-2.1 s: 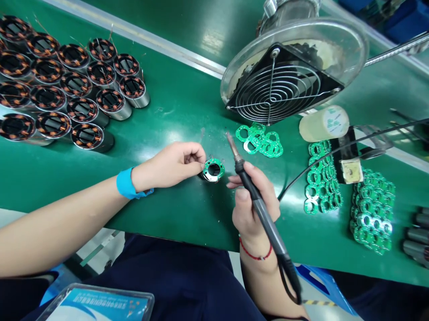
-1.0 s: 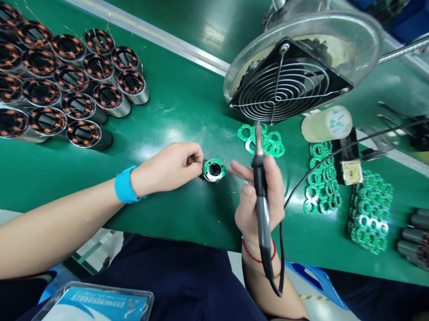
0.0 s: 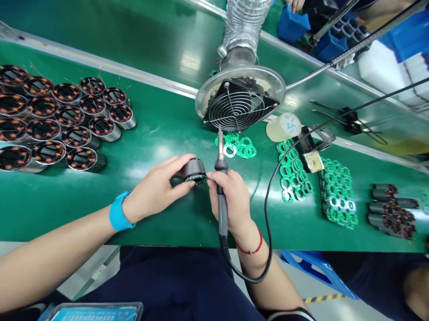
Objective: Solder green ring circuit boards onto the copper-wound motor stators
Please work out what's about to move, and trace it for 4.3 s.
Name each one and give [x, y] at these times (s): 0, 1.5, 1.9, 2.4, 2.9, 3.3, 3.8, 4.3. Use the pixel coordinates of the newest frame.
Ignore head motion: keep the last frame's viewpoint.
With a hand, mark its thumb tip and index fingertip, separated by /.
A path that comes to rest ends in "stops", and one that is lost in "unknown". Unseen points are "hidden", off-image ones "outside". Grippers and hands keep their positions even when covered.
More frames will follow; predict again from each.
soldering iron: [222, 196] [230, 191] [219, 191] [220, 193] [223, 187] [219, 193] [280, 199] [282, 190]
copper-wound stator with green ring board: [193, 171] [193, 179] [197, 185] [191, 176] [190, 185] [187, 197] [176, 123] [179, 59]
left hand: [193, 179]/[199, 162] [194, 184]/[195, 169] [197, 182]/[201, 183] [189, 184]/[196, 166] [194, 191]/[199, 175] [195, 195]/[193, 199] [182, 122]/[179, 117] [174, 49]/[167, 46]
right hand: [212, 181]/[205, 177] [206, 181]/[215, 166] [189, 198]/[210, 166] [207, 181]/[203, 173] [198, 183]/[204, 168] [199, 203]/[204, 172] [257, 185]/[265, 174] [269, 176]/[269, 168]

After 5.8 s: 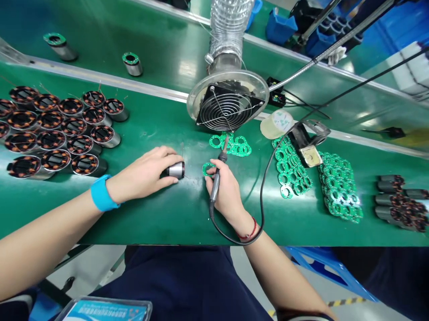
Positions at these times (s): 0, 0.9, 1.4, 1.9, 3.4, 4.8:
soldering iron: [217, 178] [258, 205] [253, 213] [251, 208] [209, 187] [215, 192]
copper-wound motor stator: [174, 170] [201, 176] [202, 176] [201, 177] [187, 177] [186, 175]
green ring circuit board: [208, 169] [211, 170] [211, 170] [211, 170] [194, 180] [194, 178]
left hand: [178, 176]/[185, 164] [196, 182]/[202, 170] [198, 182]/[204, 170] [198, 182]/[204, 170] [188, 170]/[189, 173] [184, 170]/[185, 174]
right hand: [209, 178]/[207, 162] [238, 194]/[235, 190] [231, 199]/[230, 195] [233, 197]/[235, 185] [200, 179]/[192, 164] [203, 183]/[197, 168]

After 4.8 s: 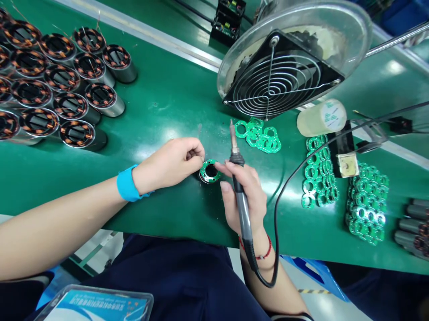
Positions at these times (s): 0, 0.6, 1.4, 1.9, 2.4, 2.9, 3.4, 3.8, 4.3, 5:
soldering iron: [241, 198] [230, 187] [230, 200] [271, 218] [237, 191] [230, 191] [262, 208] [270, 229] [234, 187] [273, 231]
left hand: [200, 159]/[200, 164] [200, 170]/[201, 177] [204, 164]/[200, 167] [198, 163]/[199, 166] [199, 162]/[199, 166] [207, 165]/[206, 168] [200, 165]/[200, 170] [201, 164]/[200, 168] [198, 164]/[200, 172] [197, 163]/[197, 170]
right hand: [224, 182]/[221, 163] [207, 178]/[214, 154] [214, 183]/[208, 165] [251, 208]/[240, 189] [218, 184]/[221, 157] [206, 180]/[215, 154] [244, 198]/[248, 174] [249, 218]/[235, 200] [213, 182]/[226, 152] [259, 226]/[233, 201]

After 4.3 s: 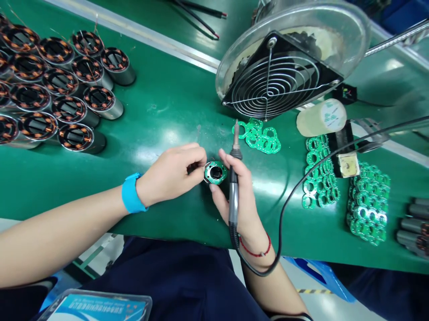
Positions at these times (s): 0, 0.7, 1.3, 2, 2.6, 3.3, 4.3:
soldering iron: [234, 189] [273, 234] [234, 188] [256, 210] [264, 200] [245, 204] [243, 202]
copper-wound motor stator: [214, 173] [215, 173] [214, 173] [210, 181] [216, 175] [210, 186] [204, 175]
green ring circuit board: [215, 172] [216, 172] [215, 172] [211, 183] [211, 185] [210, 187] [204, 185]
left hand: [198, 165]/[199, 174] [196, 165]/[197, 172] [199, 164]/[200, 174] [211, 181]/[223, 185] [196, 175]/[250, 169] [214, 180]/[214, 171] [197, 172]/[216, 161]
right hand: [213, 183]/[226, 154] [258, 229]/[233, 203] [211, 186]/[222, 155] [231, 184]/[234, 175] [228, 185]/[242, 166] [207, 205]/[233, 170] [220, 188]/[224, 173]

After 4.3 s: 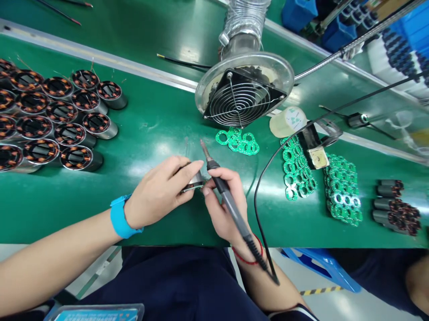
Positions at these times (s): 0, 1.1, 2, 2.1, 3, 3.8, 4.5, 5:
soldering iron: [227, 196] [226, 203] [215, 206] [217, 209] [290, 198] [278, 194] [224, 180] [263, 206]
copper-wound motor stator: [193, 178] [191, 188] [191, 202] [191, 202] [190, 50] [156, 43] stops
copper-wound motor stator: [112, 95] [112, 95] [112, 95] [112, 95] [112, 95] [161, 140] [187, 166] [194, 174]
green ring circuit board: [194, 186] [191, 192] [184, 205] [186, 205] hidden [155, 35] stops
left hand: [187, 177]/[201, 165] [196, 188]/[201, 181] [196, 202]/[208, 186] [199, 203]/[209, 190] [196, 46]/[185, 41] [174, 150]/[160, 144] [191, 174]/[194, 157] [197, 181]/[201, 168]
right hand: [208, 188]/[208, 174] [208, 186]/[200, 178] [187, 219]/[194, 182] [189, 217]/[195, 185] [275, 180]/[284, 171] [261, 174]/[263, 166] [217, 175]/[215, 158] [243, 192]/[240, 186]

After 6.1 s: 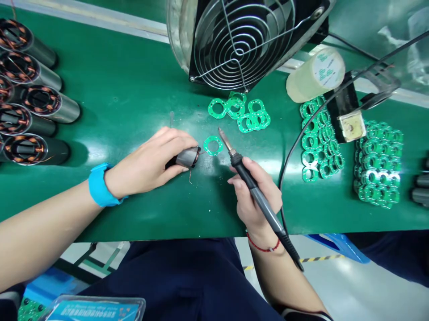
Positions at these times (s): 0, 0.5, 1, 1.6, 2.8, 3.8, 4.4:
soldering iron: [258, 196] [244, 177] [212, 179] [208, 183] [254, 210] [202, 193] [254, 207]
copper-wound motor stator: [187, 157] [185, 167] [186, 171] [181, 172] [182, 170] [182, 169] [186, 166]
green ring circuit board: [213, 145] [217, 154] [188, 163] [186, 170] [187, 169] [188, 168] [191, 164]
left hand: [188, 164]/[198, 152] [188, 179]/[191, 154] [182, 178]/[188, 162] [177, 157]/[179, 164] [171, 159]/[171, 164] [182, 160]/[182, 164] [177, 159]/[175, 162]
right hand: [235, 179]/[237, 161] [216, 166]/[231, 145] [186, 169]/[188, 140] [184, 179]/[180, 149] [232, 203]/[214, 178] [183, 181]/[169, 158] [231, 192]/[224, 176]

